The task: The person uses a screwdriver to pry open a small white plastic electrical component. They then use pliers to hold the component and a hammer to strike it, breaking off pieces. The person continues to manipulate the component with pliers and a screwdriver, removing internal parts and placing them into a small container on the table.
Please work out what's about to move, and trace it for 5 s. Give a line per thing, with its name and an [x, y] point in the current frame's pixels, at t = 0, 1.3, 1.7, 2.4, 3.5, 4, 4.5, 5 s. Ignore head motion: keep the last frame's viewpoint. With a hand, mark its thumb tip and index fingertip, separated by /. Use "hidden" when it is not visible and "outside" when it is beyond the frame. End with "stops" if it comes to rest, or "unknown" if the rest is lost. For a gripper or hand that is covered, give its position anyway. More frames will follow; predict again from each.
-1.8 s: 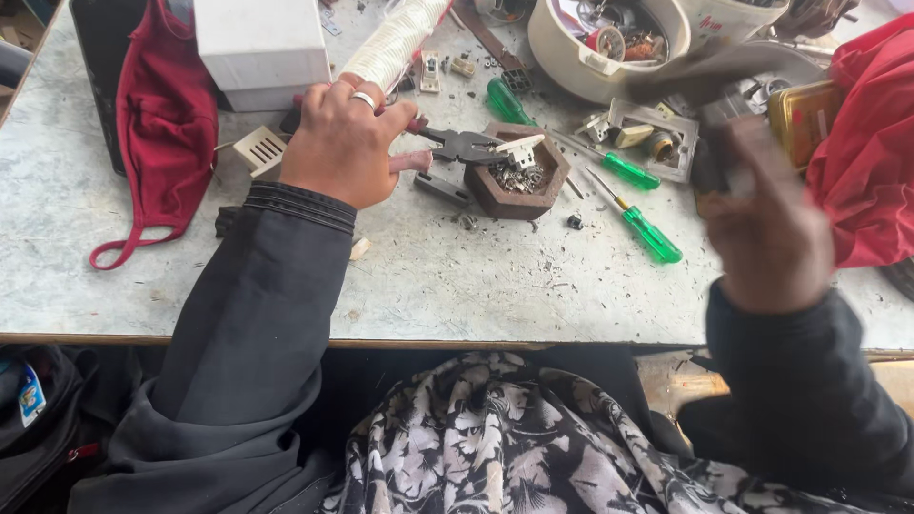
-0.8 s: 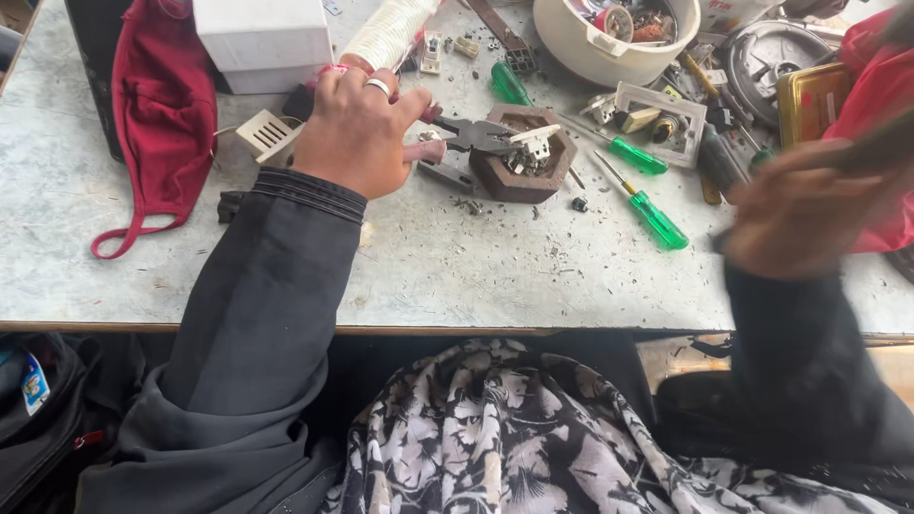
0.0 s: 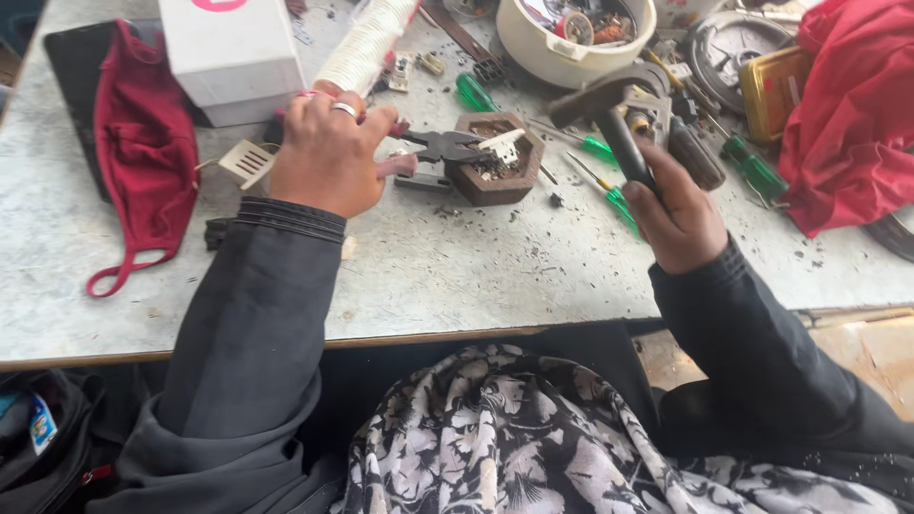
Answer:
claw hammer with dark handle: [621, 140] [679, 96] [617, 123] [687, 97] [604, 124] [696, 117] [819, 72] [845, 168]
white plastic electrical switch: [503, 144] [498, 141] [492, 134] [490, 127] [489, 134] [493, 136] stops
left hand: [414, 165]/[387, 117] [412, 167]/[384, 118] [406, 163]/[374, 116] [402, 156]/[369, 113] [406, 167]/[372, 123] [408, 165]/[375, 119] [386, 132]/[391, 103] [368, 115]/[388, 101]
right hand: [633, 190]/[632, 149] [671, 175]/[689, 138] [642, 189]/[641, 136] [627, 169]/[659, 100] [614, 192]/[616, 126] [680, 173]/[684, 124] [698, 162]/[710, 96] [669, 153]/[673, 79]

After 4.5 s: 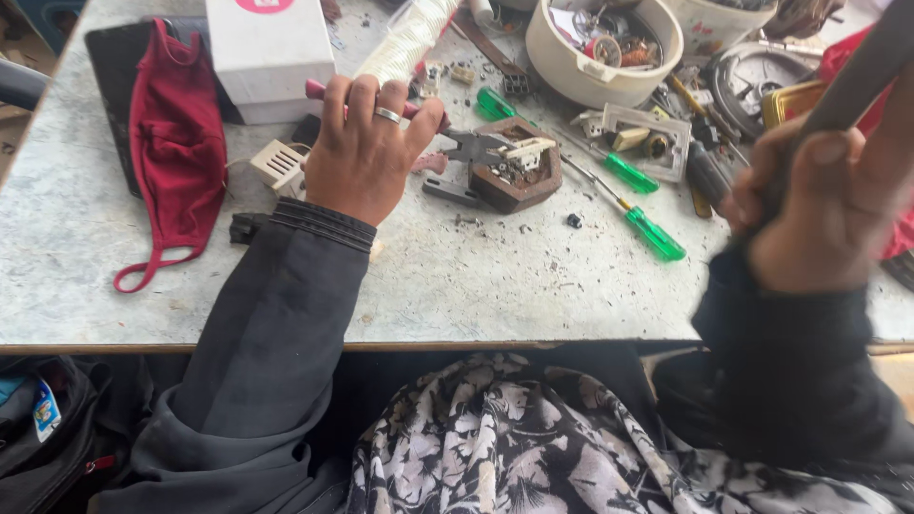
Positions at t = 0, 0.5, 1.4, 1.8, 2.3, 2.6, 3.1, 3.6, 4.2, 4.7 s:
claw hammer with dark handle: [850, 93] [872, 189] [639, 106] [620, 159] [648, 179] stops
pliers with red handles: [446, 144] [443, 140] [437, 140] [435, 144] [437, 155] [435, 157] [434, 161] [441, 162] [441, 158] [428, 148]
white plastic electrical switch: [528, 151] [525, 148] [525, 144] [524, 128] [536, 143] [543, 146] [546, 156] [548, 156] [555, 149] [572, 151]
left hand: [417, 134]/[424, 106] [400, 117]/[421, 104] [437, 159]/[410, 109] [437, 160]/[407, 128] [440, 163]/[424, 125] [436, 162]/[434, 127] [434, 167]/[443, 121] [440, 165]/[447, 125] [441, 157]/[446, 122] [435, 163]/[427, 116]
right hand: [725, 177]/[739, 112] [696, 167]/[703, 94] [657, 168]/[660, 105] [637, 176]/[632, 140] [556, 163]/[551, 134] [563, 167]/[564, 138] [575, 163]/[564, 149] [578, 156]/[563, 150] [581, 149]/[574, 137] [589, 156]/[595, 142]

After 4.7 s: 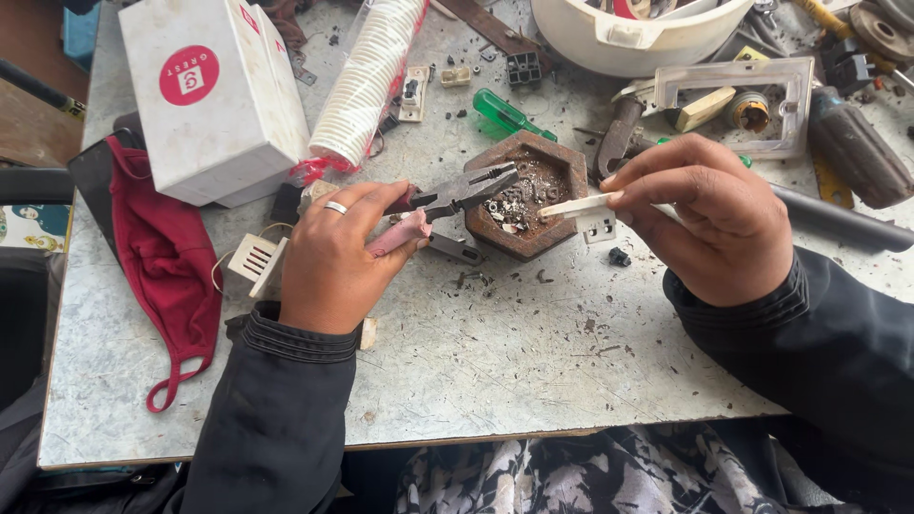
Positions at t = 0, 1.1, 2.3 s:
pliers with red handles: [421, 210] [399, 225] [399, 225]
white plastic electrical switch: [588, 213] [545, 246] [487, 240]
left hand: [425, 237]/[403, 187] [544, 270]/[537, 223] [459, 193]/[531, 192]
right hand: [618, 212]/[618, 200] [671, 196]/[647, 165] [696, 150]/[682, 135]

